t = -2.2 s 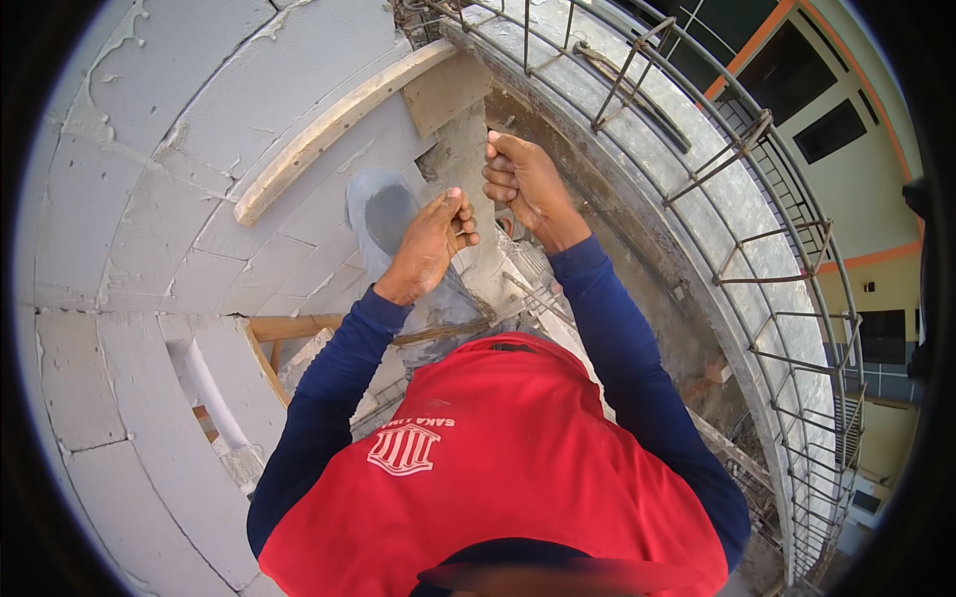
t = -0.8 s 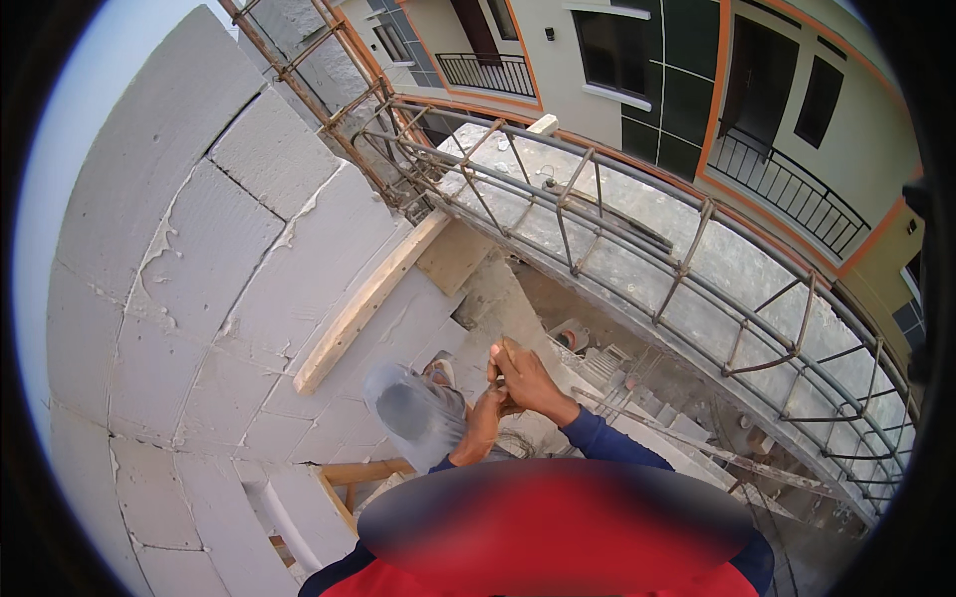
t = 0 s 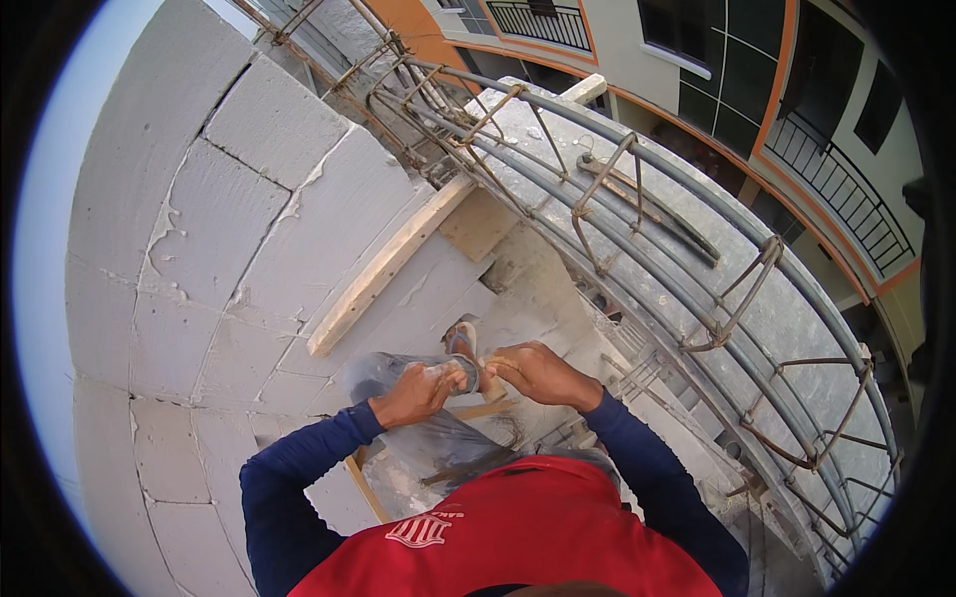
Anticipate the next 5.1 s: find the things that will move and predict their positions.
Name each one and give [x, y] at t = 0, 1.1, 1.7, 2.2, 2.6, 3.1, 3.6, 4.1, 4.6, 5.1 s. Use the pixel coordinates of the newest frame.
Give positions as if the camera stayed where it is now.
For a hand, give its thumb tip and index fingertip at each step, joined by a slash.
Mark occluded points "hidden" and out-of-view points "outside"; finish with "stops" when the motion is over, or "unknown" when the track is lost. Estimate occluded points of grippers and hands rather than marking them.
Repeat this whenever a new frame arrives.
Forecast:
thin tie wire: [475, 370] [398, 110] [414, 76] [424, 78] [431, 69] [421, 77] [409, 81] [390, 86] [386, 83] hidden
left hand: [459, 380]/[461, 380] [388, 130]/[400, 121] [420, 110]/[409, 112] [410, 112]/[401, 112] [404, 104]/[383, 116] [388, 104]/[390, 104] [384, 103]/[372, 107] [362, 115]/[379, 100] [366, 96]/[368, 99] [363, 98]/[362, 97]
right hand: [497, 370]/[499, 372] [374, 79]/[391, 83] [395, 53]/[407, 51] [410, 51]/[425, 45] [438, 43]/[449, 30] [431, 49]/[439, 37] [408, 52]/[420, 49] [399, 71]/[403, 71] stops

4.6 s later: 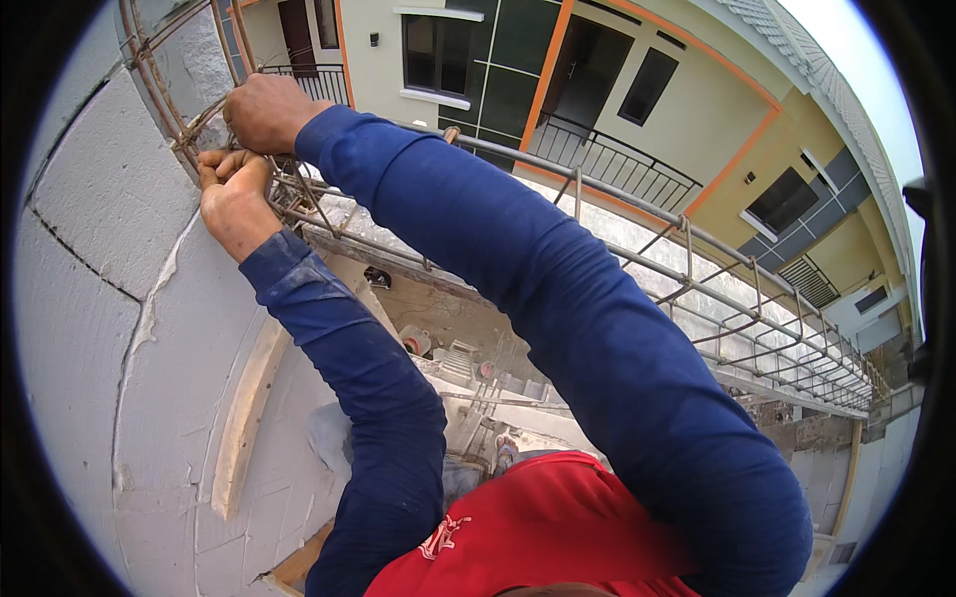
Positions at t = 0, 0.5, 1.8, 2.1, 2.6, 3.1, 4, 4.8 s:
thin tie wire: [227, 142] hidden [243, 158] [241, 157] [238, 155] [246, 159] [257, 155] [246, 151]
left hand: [201, 161]/[204, 164] [185, 169]/[183, 169] [254, 153]/[259, 149] [244, 161]/[250, 149] [235, 167]/[248, 147] [240, 162]/[255, 144] [254, 160]/[256, 154] [220, 173]/[236, 161]
right hand: [242, 128]/[245, 125] [235, 136]/[237, 132] [227, 139]/[245, 132] [238, 168]/[244, 149] [244, 163]/[236, 144] [243, 160]/[241, 140] [247, 139]/[254, 129] [225, 186]/[226, 175]

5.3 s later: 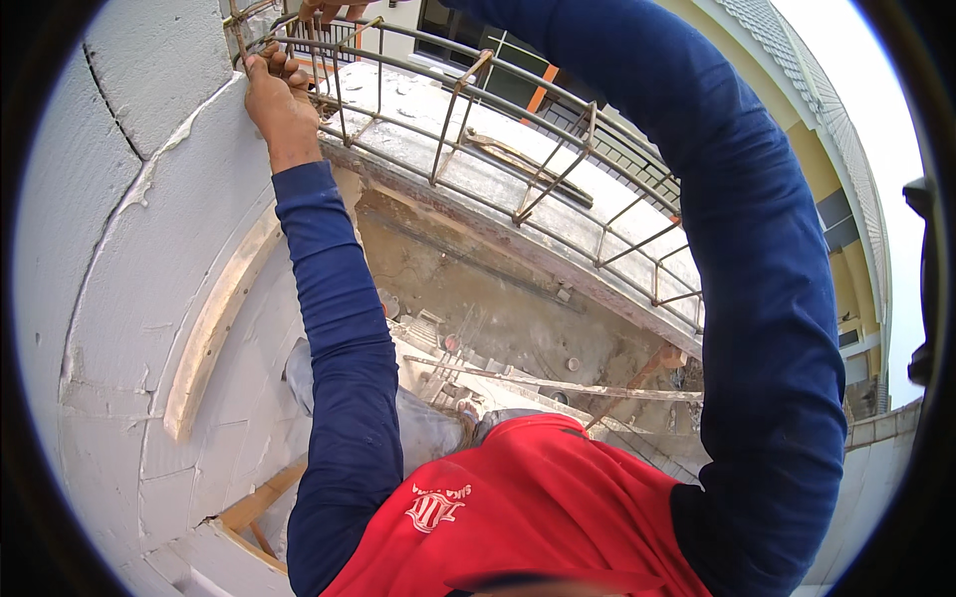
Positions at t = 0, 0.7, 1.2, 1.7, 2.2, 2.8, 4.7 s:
long metal pincers: [530, 167] [530, 168] [530, 66] [375, 59] [349, 131] [339, 116] [319, 96]
left hand: [250, 59]/[273, 47] [246, 58]/[291, 44] [271, 52]/[266, 44] [272, 43]/[310, 63] [270, 51]/[301, 62] [266, 55]/[298, 57] [300, 52]/[326, 72]
right hand: [312, 7]/[317, 10] [562, 191]/[563, 175] [554, 79]/[575, 88] [414, 46]/[442, 73] [375, 131]/[397, 154] [360, 123]/[378, 141] [357, 122]/[376, 112]

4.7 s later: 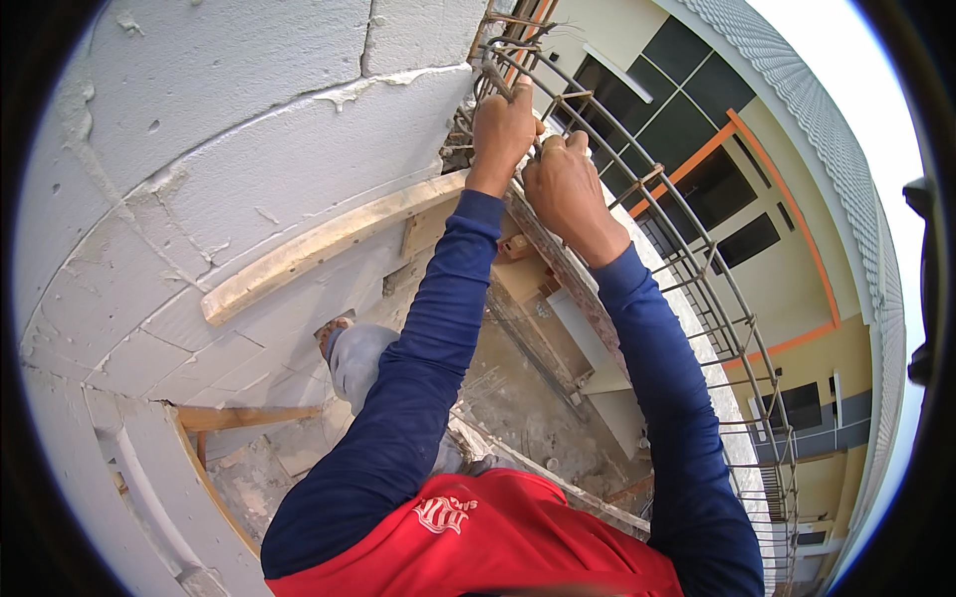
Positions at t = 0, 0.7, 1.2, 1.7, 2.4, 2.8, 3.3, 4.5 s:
long metal pincers: [526, 127] [528, 149] [525, 147] [525, 147] [518, 146] [512, 133] [507, 135] [499, 133]
left hand: [516, 79]/[526, 108] [516, 78]/[528, 101] [514, 76]/[521, 99] [515, 75]/[518, 100] [505, 72]/[509, 97] [496, 63]/[507, 94] [482, 64]/[494, 96] [493, 72]/[499, 100]
right hand: [537, 164]/[554, 164] [524, 180]/[521, 185] [527, 176]/[518, 184] [521, 190]/[524, 192] [527, 195]/[536, 189] [521, 189]/[526, 199] [515, 191]/[521, 195] [508, 192]/[513, 188]

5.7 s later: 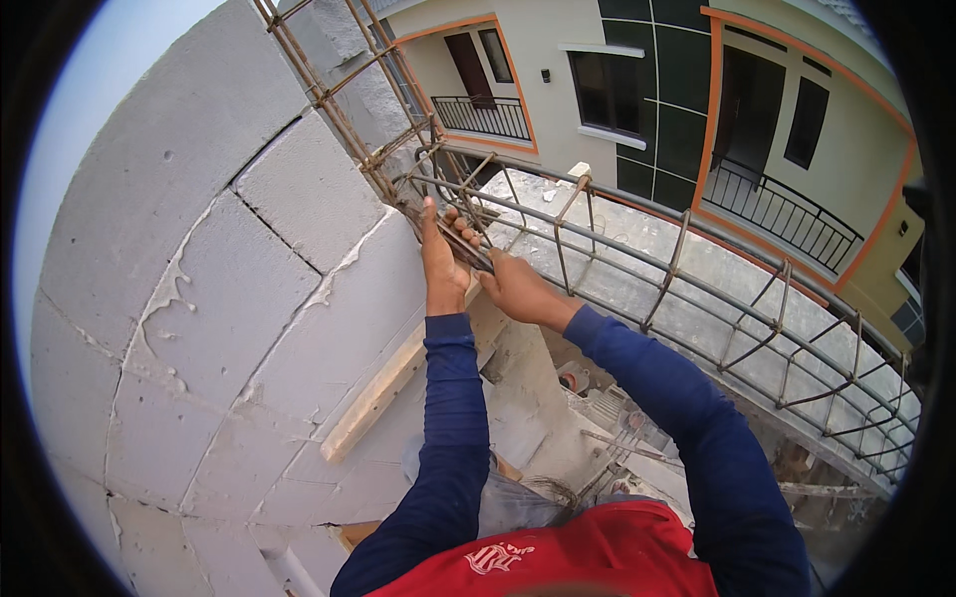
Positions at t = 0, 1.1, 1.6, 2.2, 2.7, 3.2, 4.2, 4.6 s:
long metal pincers: [459, 242] [469, 267] [473, 273] [478, 260] [477, 259] [541, 321] [536, 342] [545, 468]
left hand: [424, 201]/[449, 220] [462, 227]/[467, 245] [463, 230]/[468, 254] [448, 229]/[476, 257] [463, 235]/[472, 266] [553, 308]/[557, 327] [523, 563]/[492, 559] [503, 557]/[490, 555]
right hand: [483, 278]/[491, 273] [466, 289]/[465, 276] [468, 286]/[466, 288] [480, 283]/[503, 293] [480, 267]/[493, 288] [568, 338]/[576, 351] [519, 360]/[518, 362] [541, 490]/[544, 487]

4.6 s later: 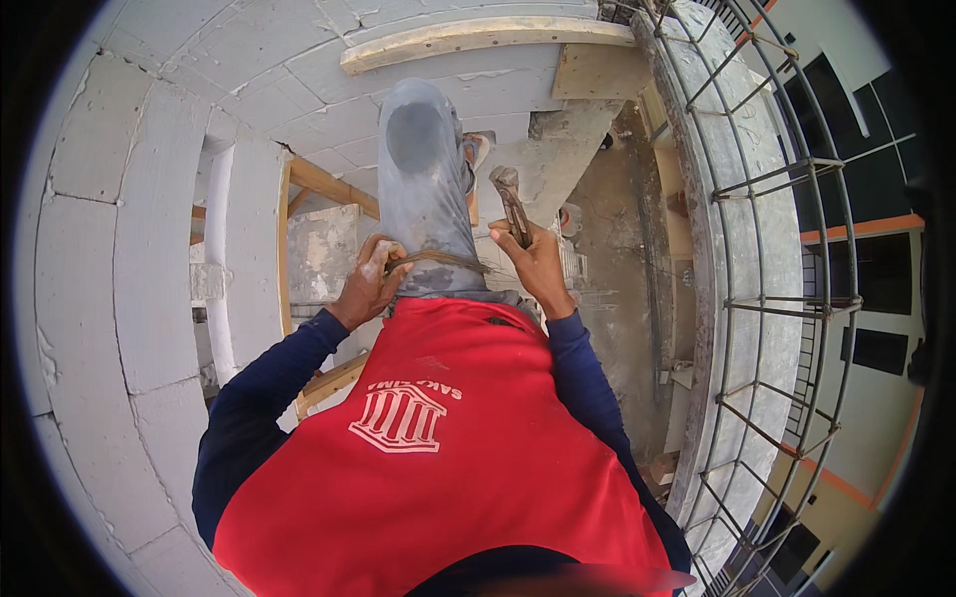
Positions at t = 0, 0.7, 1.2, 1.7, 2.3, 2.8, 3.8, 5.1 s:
long metal pincers: [517, 219] [439, 255] [439, 275] [461, 255] [751, 330] [759, 381] [611, 236] [616, 278]
thin tie wire: hidden hidden hidden [451, 283] [559, 240] [625, 196] [577, 257] [593, 244]
bundle of tie wires: [438, 258] [435, 272] [427, 282] [443, 284] [488, 281] [488, 281] hidden hidden
left hand: [405, 267]/[397, 256] [410, 282]/[403, 271] [412, 288]/[409, 278] [421, 299]/[422, 284] [482, 253]/[479, 242] [497, 153]/[481, 118] [547, 197]/[595, 255] [570, 216]/[559, 241]
right hand: [496, 233]/[498, 236] [454, 274]/[458, 266] [463, 288]/[466, 273] [483, 271]/[491, 264] [728, 302]/[723, 318] [736, 331]/[735, 336] [608, 246]/[620, 242] [607, 268]/[606, 265]

